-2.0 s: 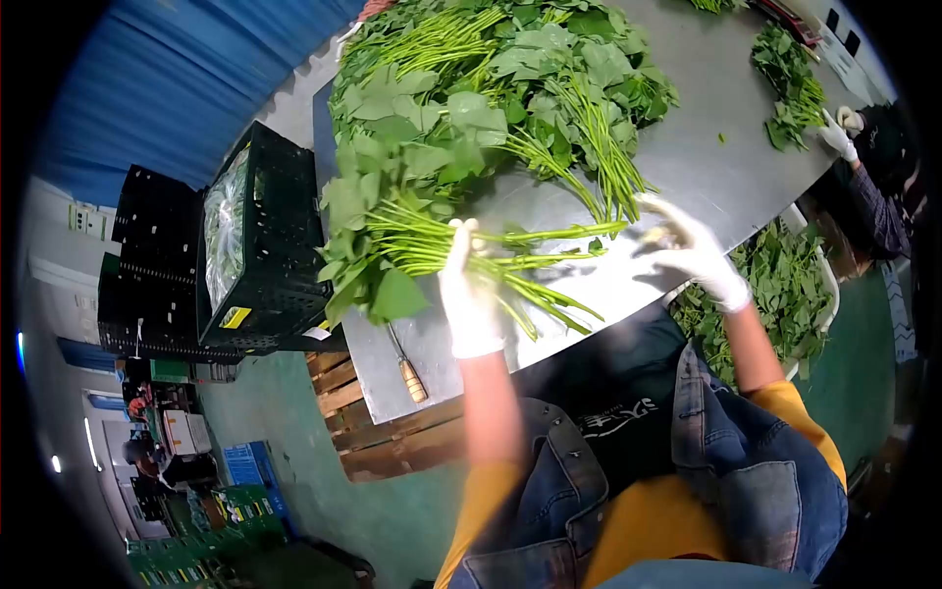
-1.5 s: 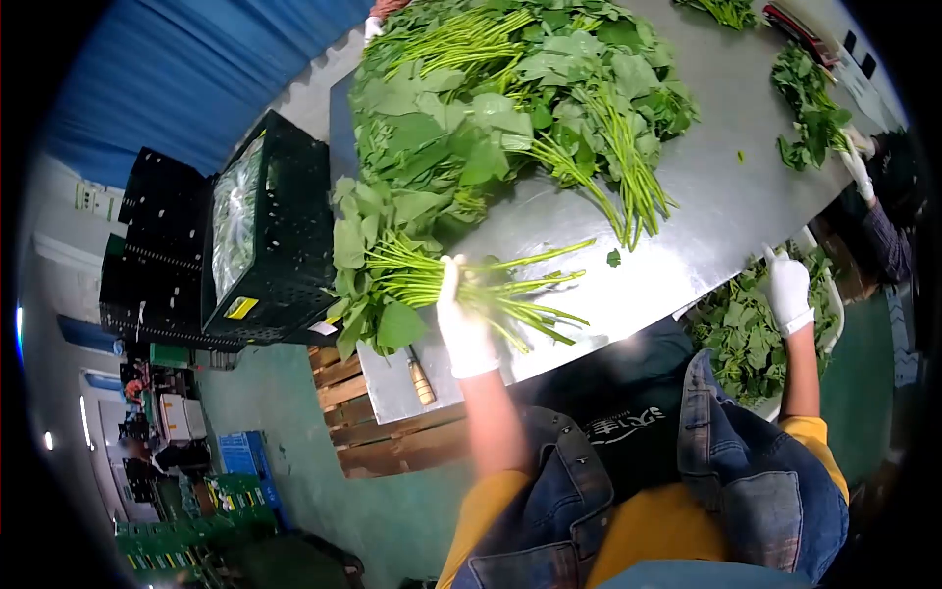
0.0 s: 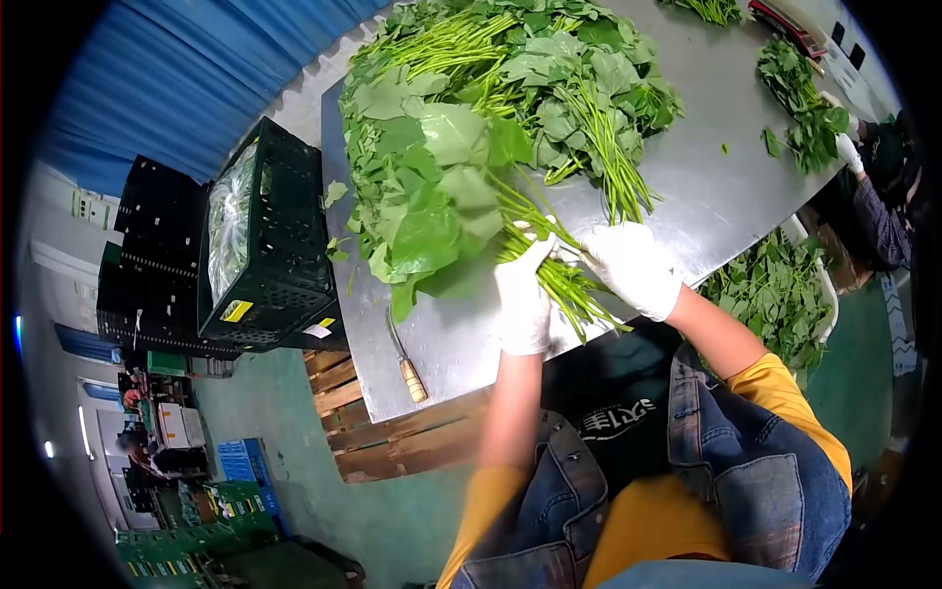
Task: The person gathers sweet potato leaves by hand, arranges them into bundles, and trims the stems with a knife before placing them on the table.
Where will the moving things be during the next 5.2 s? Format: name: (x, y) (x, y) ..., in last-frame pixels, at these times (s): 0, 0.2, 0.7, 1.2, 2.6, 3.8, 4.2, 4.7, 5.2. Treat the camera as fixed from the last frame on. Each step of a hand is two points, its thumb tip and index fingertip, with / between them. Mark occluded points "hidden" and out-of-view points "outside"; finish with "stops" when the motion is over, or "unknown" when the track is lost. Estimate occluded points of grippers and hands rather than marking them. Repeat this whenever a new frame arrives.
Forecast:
bundle of sweet potato leaves: (483, 224) (496, 220) (476, 219) (431, 242) (359, 287) (451, 222) (494, 204) (416, 240) (449, 234)
left hand: (548, 242)/(533, 226) (559, 237)/(548, 220) (538, 240)/(532, 227) (481, 245)/(482, 232) (389, 274)/(388, 266) (515, 224)/(508, 210) (552, 233)/(543, 224) (453, 237)/(447, 223) (513, 251)/(500, 228)
right hand: (585, 257)/(592, 252) (589, 263)/(595, 256) (562, 248)/(552, 243) (701, 202)/(693, 193) (780, 240)/(784, 244) (586, 240)/(589, 238) (562, 242)/(551, 216) (689, 192)/(674, 194) (574, 267)/(556, 274)

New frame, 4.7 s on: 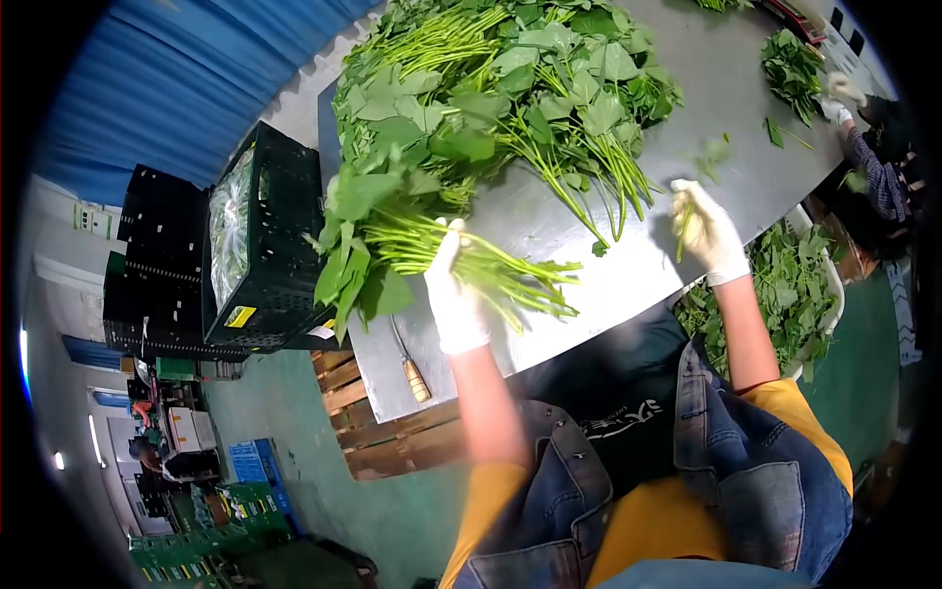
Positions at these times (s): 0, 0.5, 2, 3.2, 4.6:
bundle of sweet potato leaves: (412, 243) (444, 236) (458, 228) (460, 243) (414, 265)
left hand: (449, 239)/(443, 224) (510, 252)/(496, 229) (526, 242)/(521, 233) (524, 247)/(519, 230) (459, 261)/(453, 250)
right hand: (690, 186)/(675, 188) (573, 265)/(555, 273) (611, 247)/(601, 251) (582, 248)/(591, 236) (722, 309)/(720, 298)

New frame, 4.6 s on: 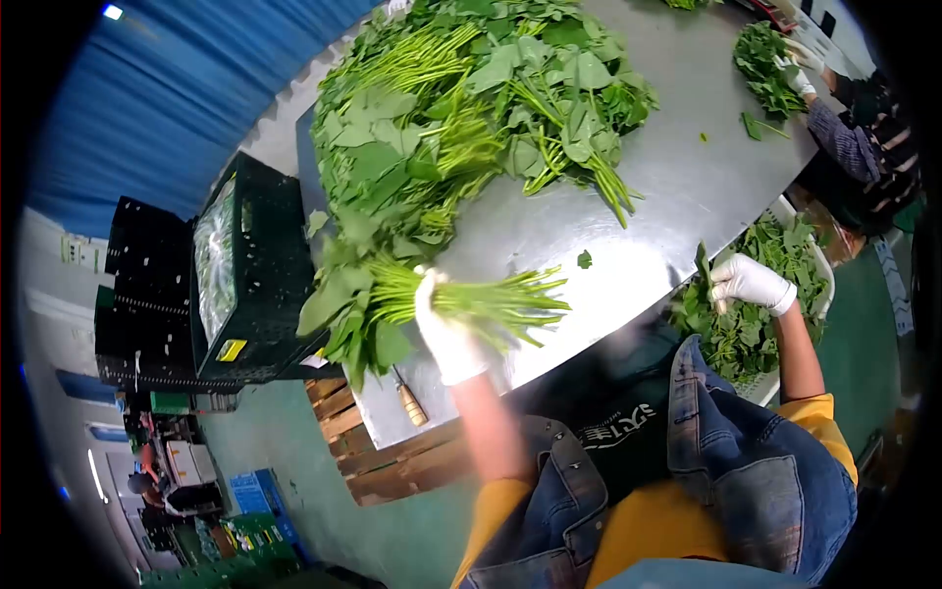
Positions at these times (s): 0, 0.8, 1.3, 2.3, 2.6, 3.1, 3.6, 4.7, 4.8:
bundle of sweet potato leaves: (400, 292) (412, 296) (432, 269) (444, 259) (455, 246) (442, 241) (406, 266) (434, 256) (428, 256)
left hand: (444, 284)/(438, 274) (442, 287)/(436, 270) (493, 261)/(478, 249) (509, 262)/(495, 252) (519, 284)/(507, 262) (513, 252)/(503, 238) (446, 267)/(439, 248) (489, 253)/(476, 239) (477, 255)/(463, 240)
right hand: (711, 309)/(709, 298) (641, 158)/(633, 158) (578, 273)/(582, 268) (576, 242)/(562, 256) (560, 274)/(556, 276) (591, 235)/(586, 249) (760, 264)/(770, 232) (760, 206)/(745, 196) (786, 208)/(750, 188)

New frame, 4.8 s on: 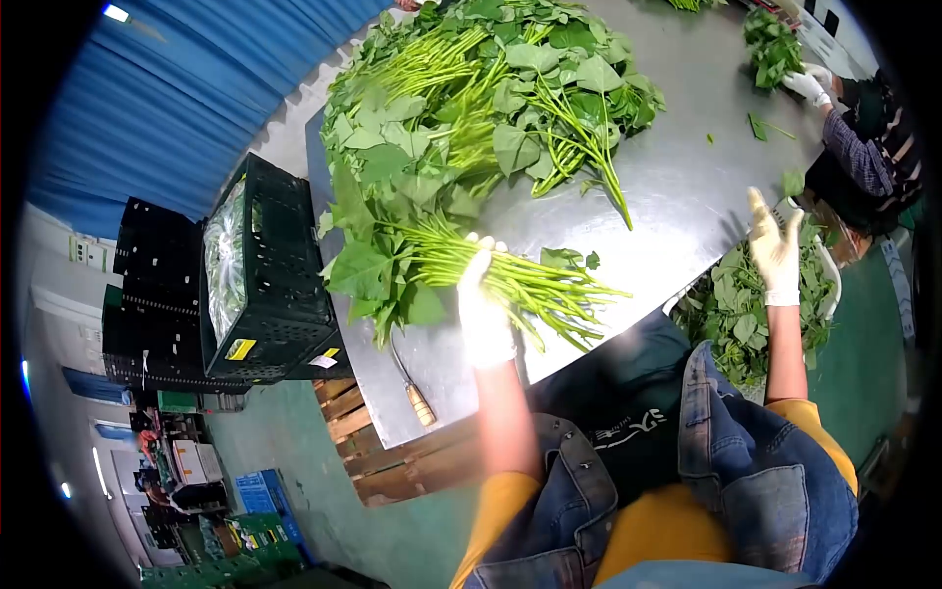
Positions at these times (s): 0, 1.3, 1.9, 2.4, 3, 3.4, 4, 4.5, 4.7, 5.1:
bundle of sweet potato leaves: (439, 256) (513, 233) (448, 273) (462, 235) (517, 196) (456, 248) (485, 253) (398, 293) (395, 289) (399, 305)
left hand: (487, 256)/(473, 241) (573, 254)/(561, 237) (501, 275)/(493, 264) (520, 231)/(503, 222) (559, 211)/(551, 201) (510, 252)/(513, 236) (535, 275)/(531, 259) (435, 286)/(434, 270) (427, 284)/(422, 272) (436, 304)/(421, 277)
right hand: (793, 209)/(757, 188) (590, 237)/(588, 237) (614, 195)/(616, 190) (595, 246)/(588, 244) (610, 268)/(594, 243) (580, 303)/(564, 239) (551, 250)/(534, 236) (728, 265)/(725, 272) (739, 267)/(739, 233) (580, 200)/(562, 208)

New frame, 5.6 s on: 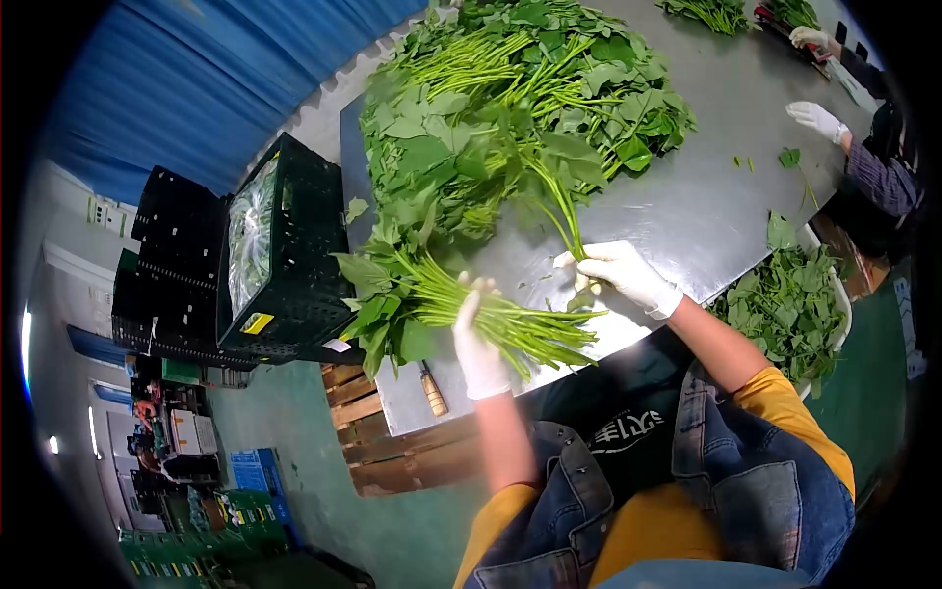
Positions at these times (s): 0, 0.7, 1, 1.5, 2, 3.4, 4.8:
bundle of sweet potato leaves: (439, 297) (469, 278) (475, 270) (448, 294) (434, 324) (399, 390) (393, 338)
left hand: (471, 297)/(463, 278) (502, 277)/(498, 266) (518, 284)/(514, 274) (506, 302)/(493, 282) (481, 333)/(450, 324) (438, 377)/(421, 371) (425, 342)/(414, 320)
right hand: (579, 268)/(562, 265) (555, 293)/(543, 275) (552, 307)/(539, 287) (543, 312)/(538, 303) (511, 331)/(488, 309) (496, 294)/(480, 291) (584, 115)/(581, 103)

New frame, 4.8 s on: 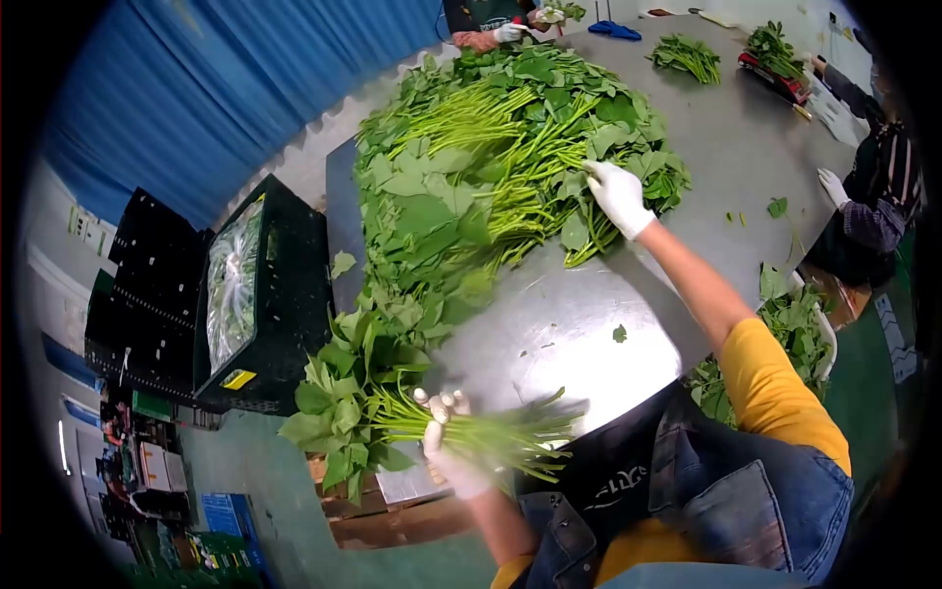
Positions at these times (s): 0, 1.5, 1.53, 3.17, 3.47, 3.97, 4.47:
bundle of sweet potato leaves: (400, 415) (469, 352) (472, 349) (466, 347) (516, 329) (445, 352) (458, 370)
left hand: (437, 420)/(421, 396) (519, 352)/(526, 335) (522, 352)/(530, 335) (524, 342)/(529, 333) (572, 336)/(577, 324) (478, 348)/(483, 339) (485, 366)/(482, 348)
right hand: (590, 179)/(587, 166) (615, 307)/(587, 307) (614, 310)/(586, 311) (727, 288)/(711, 280) (770, 287)/(761, 273) (802, 355)/(797, 358) (680, 247)/(676, 225)

